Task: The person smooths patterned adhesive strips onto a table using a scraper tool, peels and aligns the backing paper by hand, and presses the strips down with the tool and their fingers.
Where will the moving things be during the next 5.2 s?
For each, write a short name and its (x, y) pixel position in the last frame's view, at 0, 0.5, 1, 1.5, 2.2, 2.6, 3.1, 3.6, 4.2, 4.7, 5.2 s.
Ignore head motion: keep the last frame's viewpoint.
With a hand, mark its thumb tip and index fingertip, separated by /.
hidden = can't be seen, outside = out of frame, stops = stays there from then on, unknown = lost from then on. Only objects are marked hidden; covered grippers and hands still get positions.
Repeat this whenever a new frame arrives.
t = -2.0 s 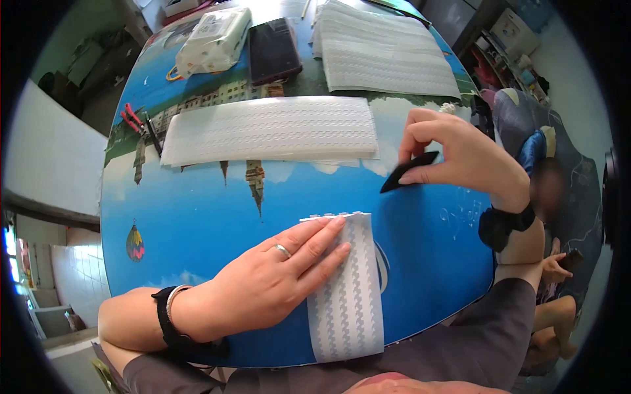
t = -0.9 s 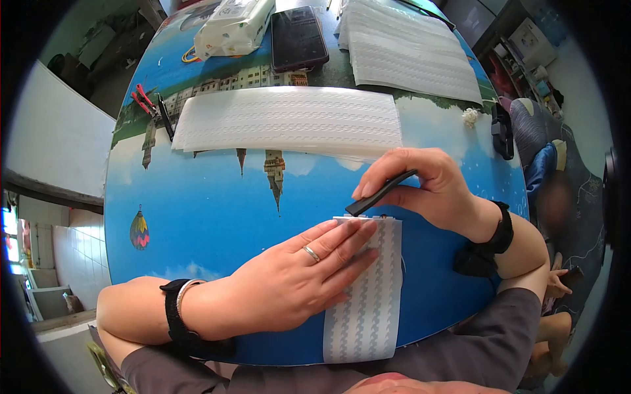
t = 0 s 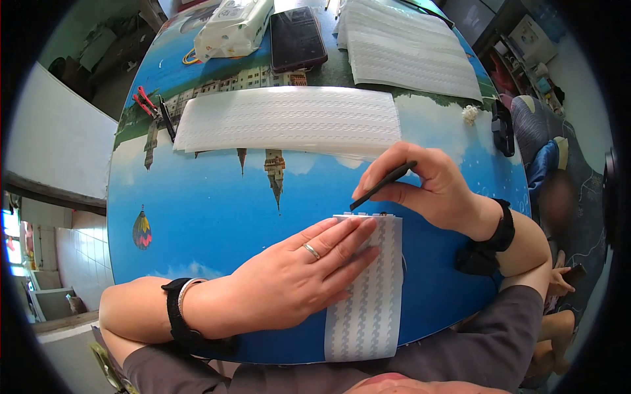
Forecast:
black square scraper card: (383, 184) (392, 179) (395, 177) (381, 203) (398, 168) (388, 186) (394, 175) (385, 191) (393, 173) (384, 197) (386, 183)
left hand: (333, 297)/(377, 247) (335, 297)/(377, 248) (333, 297)/(375, 247) (332, 294)/(370, 247) (328, 289)/(365, 245) (325, 284)/(358, 244) (322, 284)/(356, 236) (324, 282)/(355, 236) (325, 283)/(359, 230) stops
right hand: (375, 197)/(367, 182) (380, 193)/(376, 186) (380, 196)/(379, 177) (379, 206)/(374, 198) (383, 186)/(383, 163) (380, 196)/(378, 181) (384, 188)/(384, 169) (379, 199)/(376, 189) (383, 186)/(383, 166) (382, 199)/(379, 190) (382, 190)/(381, 176)

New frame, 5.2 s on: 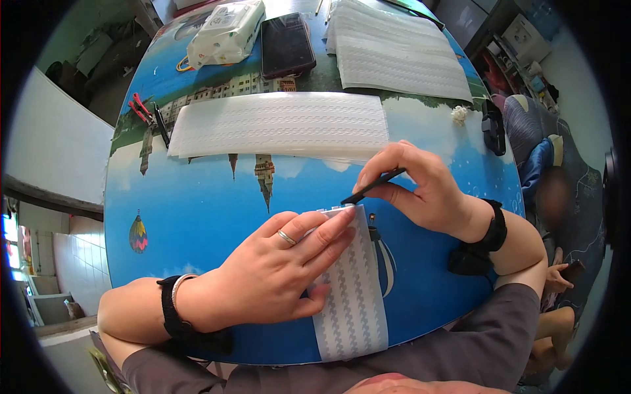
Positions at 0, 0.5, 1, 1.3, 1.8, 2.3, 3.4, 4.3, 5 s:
black square scraper card: (373, 185) (387, 153) (383, 170) (376, 158) (374, 165) (367, 177) (337, 206) (317, 218) (314, 224)
left hand: (313, 283)/(348, 232) (323, 289)/(361, 241) (333, 290)/(352, 215) (332, 290)/(351, 217) (328, 294)/(349, 243) (327, 298)/(353, 243) (331, 295)/(355, 244) stops
right hand: (369, 192)/(367, 178) (385, 153)/(387, 136) (380, 164)/(385, 156) (383, 157)/(381, 142) (376, 169)/(367, 138) (368, 182)/(360, 155) (354, 210)/(323, 189) (340, 218)/(293, 203) (339, 219)/(295, 209)

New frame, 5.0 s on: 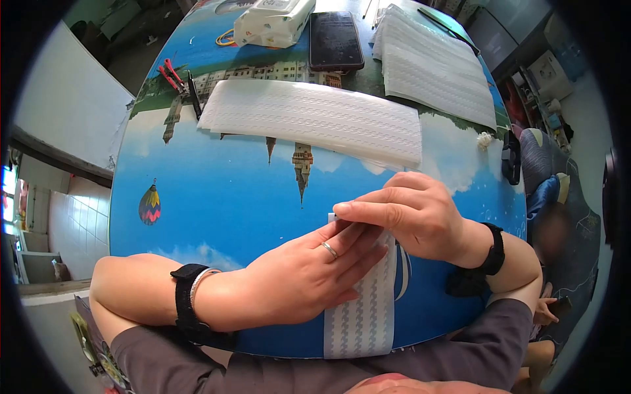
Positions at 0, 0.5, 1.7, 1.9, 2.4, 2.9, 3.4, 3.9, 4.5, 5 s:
black square scraper card: (351, 221) (376, 193) (366, 203) (361, 210) (375, 196) (353, 217) (354, 220) (358, 203) (355, 208) (380, 191)
right hand: (373, 219)/(339, 203) (379, 202)/(362, 169) (379, 208)/(357, 183) (378, 213)/(351, 192) (378, 204)/(363, 171) (372, 220)/(342, 203) (371, 218)/(336, 206) (373, 209)/(349, 188) (373, 211)/(344, 193) (382, 200)/(366, 173)

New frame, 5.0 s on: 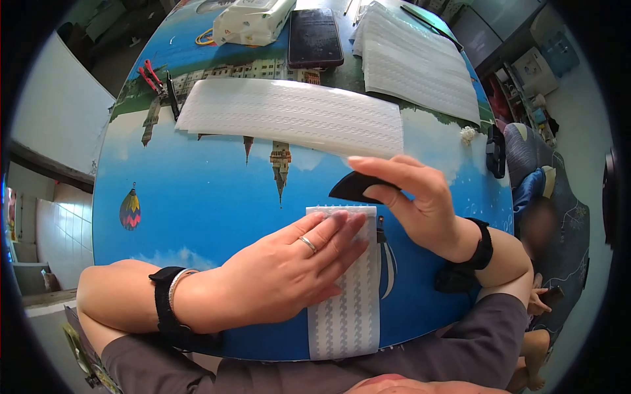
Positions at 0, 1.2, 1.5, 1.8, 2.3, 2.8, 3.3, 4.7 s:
black square scraper card: (361, 188) (398, 133) (397, 136) (397, 136) (393, 143) (379, 171) hidden hidden
left hand: (331, 291)/(361, 241) (325, 279)/(370, 234) (324, 285)/(370, 242) (330, 278)/(368, 221) (326, 282)/(363, 247) (335, 299)/(367, 243) (337, 294)/(363, 236) (338, 296)/(364, 239)
right hand: (364, 197)/(345, 169) (413, 121)/(390, 107) (410, 122)/(391, 111) (409, 123)/(390, 113) (402, 133)/(383, 118) (376, 176)/(377, 148) (364, 210)/(332, 191) (354, 210)/(316, 197)

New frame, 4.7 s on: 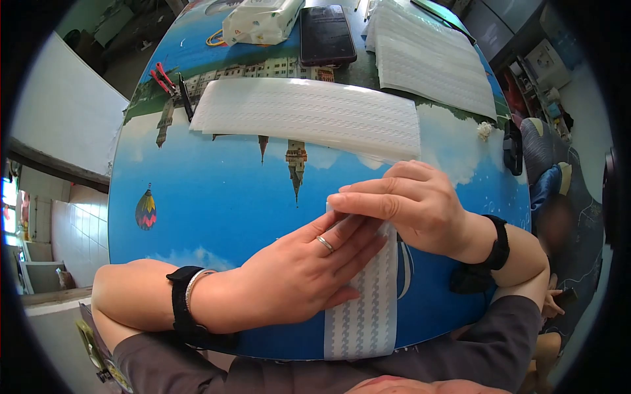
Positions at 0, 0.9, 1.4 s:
black square scraper card: hidden (377, 180) (367, 194)
right hand: (370, 209)/(332, 197) (385, 189)/(361, 159) (386, 192)/(357, 173)

